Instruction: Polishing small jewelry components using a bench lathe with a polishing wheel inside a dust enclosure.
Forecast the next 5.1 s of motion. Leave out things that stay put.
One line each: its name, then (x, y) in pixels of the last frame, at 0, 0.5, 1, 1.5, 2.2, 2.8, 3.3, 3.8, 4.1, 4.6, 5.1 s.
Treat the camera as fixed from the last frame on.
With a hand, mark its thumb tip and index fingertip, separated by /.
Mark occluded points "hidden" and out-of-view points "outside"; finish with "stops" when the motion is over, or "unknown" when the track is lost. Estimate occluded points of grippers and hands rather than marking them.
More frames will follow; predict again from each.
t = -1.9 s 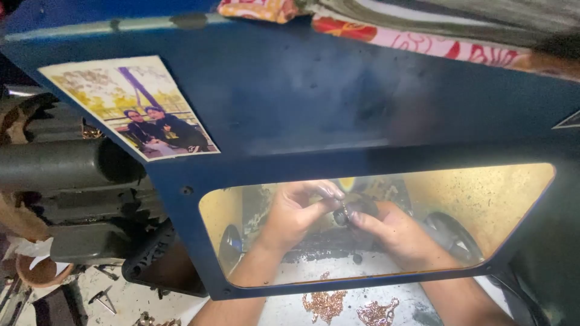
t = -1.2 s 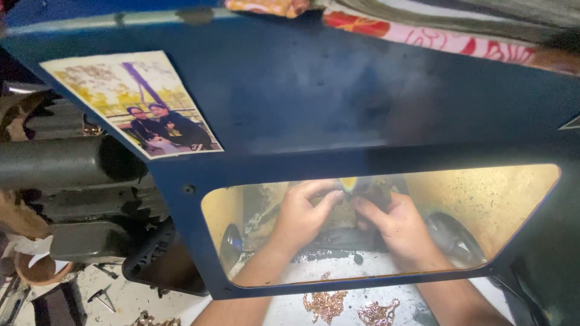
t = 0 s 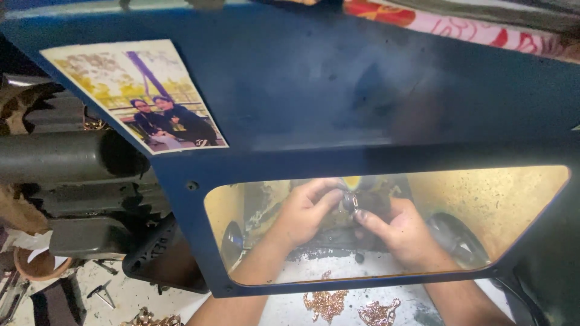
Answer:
thin metal link chain: (354, 202) (348, 191) (352, 202) (343, 198) (351, 201) (346, 190) (345, 189) (345, 207) (353, 196) (344, 191) (346, 212)
left hand: (339, 192)/(349, 189) (339, 189)/(345, 183) (341, 200)/(346, 200) (332, 192)/(336, 187) (339, 193)/(348, 195) (336, 183)/(342, 179) (332, 181)/(341, 178) (335, 190)/(342, 195) (338, 191)/(348, 192) (335, 183)/(345, 180) (337, 201)/(338, 202)
right hand: (356, 212)/(349, 210) (354, 191)/(356, 212) (361, 214)/(365, 234) (352, 212)/(344, 202) (360, 211)/(346, 207) (358, 190)/(363, 217) (352, 191)/(364, 214) (355, 221)/(338, 221) (360, 204)/(356, 226) (355, 192)/(351, 204) (356, 222)/(340, 222)

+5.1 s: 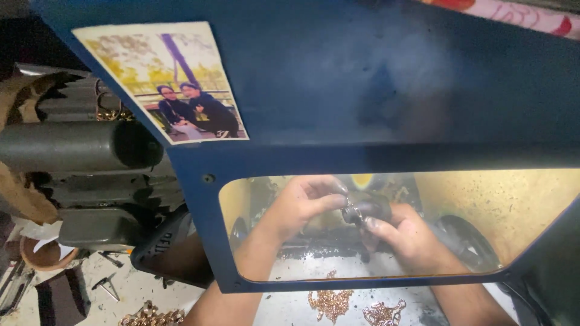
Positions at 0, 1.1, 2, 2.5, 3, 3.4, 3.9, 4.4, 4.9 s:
thin metal link chain: (355, 211) (354, 194) (357, 193) (357, 197) (355, 207) (359, 200) (357, 205) (354, 205) (359, 195)
left hand: (347, 200)/(348, 200) (351, 185)/(348, 176) (347, 186)/(355, 180) (347, 189)/(356, 193) (350, 194)/(348, 195) (352, 192)/(354, 191) (351, 194)/(353, 189) (350, 195)/(349, 196) (352, 190)/(359, 188)
right hand: (365, 221)/(347, 221) (357, 190)/(364, 212) (365, 192)/(367, 213) (372, 205)/(360, 220) (358, 226)/(347, 220) (360, 209)/(357, 200) (356, 217)/(361, 225) (361, 213)/(346, 206) (363, 197)/(375, 223)

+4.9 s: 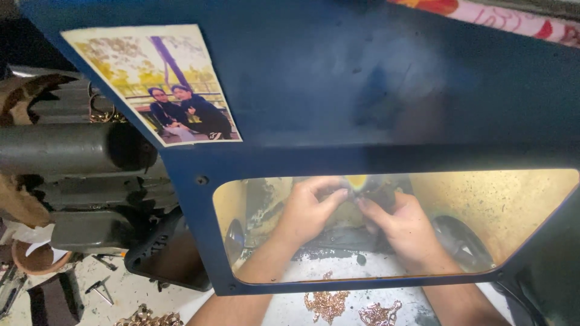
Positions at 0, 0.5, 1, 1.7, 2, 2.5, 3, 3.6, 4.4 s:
thin metal link chain: (354, 196) (352, 191) (348, 206) (352, 212) (353, 197) (356, 206) (352, 195) (352, 212) (349, 212)
left hand: (347, 191)/(354, 188) (343, 185)/(343, 173) (343, 197)/(347, 203) (347, 198)/(346, 196) (351, 191)/(349, 181) (348, 197)/(352, 188) (339, 193)/(351, 189) (343, 197)/(344, 207) (346, 198)/(344, 199)
right hand: (358, 197)/(370, 224) (355, 190)/(364, 214) (359, 221)/(348, 222) (354, 228)/(343, 225) (354, 203)/(355, 214) (361, 218)/(368, 240) (359, 198)/(350, 212) (358, 222)/(360, 245) (350, 230)/(341, 221)

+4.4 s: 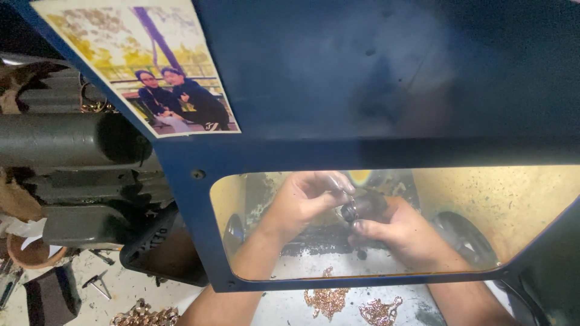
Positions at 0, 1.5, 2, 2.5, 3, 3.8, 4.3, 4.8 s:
thin metal link chain: (351, 208) (356, 189) (350, 199) (351, 195) (352, 191) (353, 196) (352, 188) (365, 212)
left hand: (349, 194)/(346, 195) (347, 187)/(355, 182) (342, 190)/(346, 192) (342, 184)/(343, 181) (344, 182)/(353, 179) (344, 180)/(352, 183) (342, 183)/(352, 178) (352, 215)/(359, 203)
right hand: (352, 226)/(342, 217) (365, 188)/(360, 195) (363, 204)/(358, 220) (362, 205)/(358, 211) (359, 195)/(362, 218) (361, 204)/(348, 201) (359, 189)/(360, 208) (374, 218)/(368, 220)

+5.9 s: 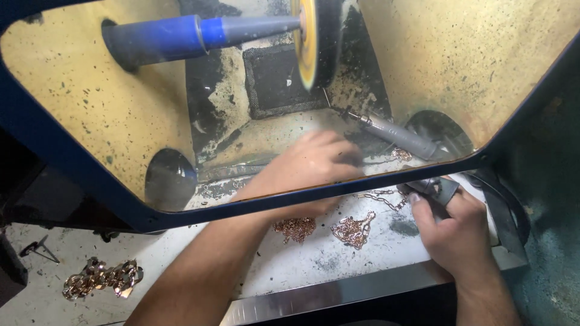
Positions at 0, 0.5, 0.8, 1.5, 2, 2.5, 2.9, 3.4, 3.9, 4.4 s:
thin metal link chain: (382, 198) (381, 198) (375, 172) (326, 114) (329, 120) (326, 128) (326, 134) (328, 126) (337, 120) (332, 126)
left hand: (347, 183)/(363, 179) (349, 176)/(348, 186) (360, 163)/(359, 152) (323, 118)/(320, 98) (322, 115)/(325, 105) (321, 123)/(330, 126) (322, 128)/(329, 133) (320, 121)/(324, 117) (313, 117)/(313, 108) (319, 124)/(316, 111)
right hand: (419, 198)/(423, 201) (413, 199)/(415, 191) (355, 175)/(370, 140) (336, 120)/(341, 82) (335, 124)/(340, 92) (313, 125)/(335, 115) (321, 133)/(333, 110) (331, 134)/(346, 105) (339, 137)/(364, 101) (337, 140)/(362, 108)

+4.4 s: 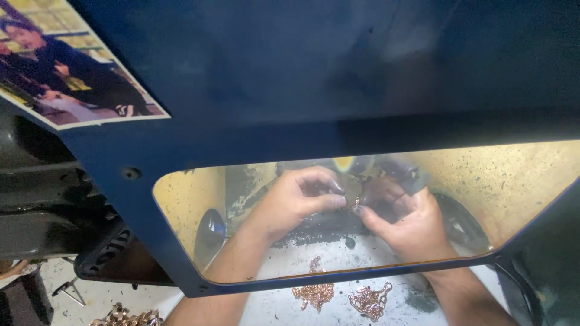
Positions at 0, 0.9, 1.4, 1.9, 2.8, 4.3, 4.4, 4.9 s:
thin metal link chain: (356, 203) (355, 203) (354, 204) (353, 209) (343, 206) (340, 175) stops
left hand: (345, 201)/(342, 189) (343, 196)/(344, 183) (348, 203)/(331, 192) (349, 204)/(328, 188) (347, 198)/(347, 192) (332, 172)/(333, 168) stops
right hand: (359, 214)/(384, 188) (356, 213)/(372, 182) (356, 213)/(368, 171) (355, 217)/(361, 184) (342, 211)/(334, 190) (347, 173)/(344, 195) (344, 172)/(345, 195) (347, 173)/(346, 204)

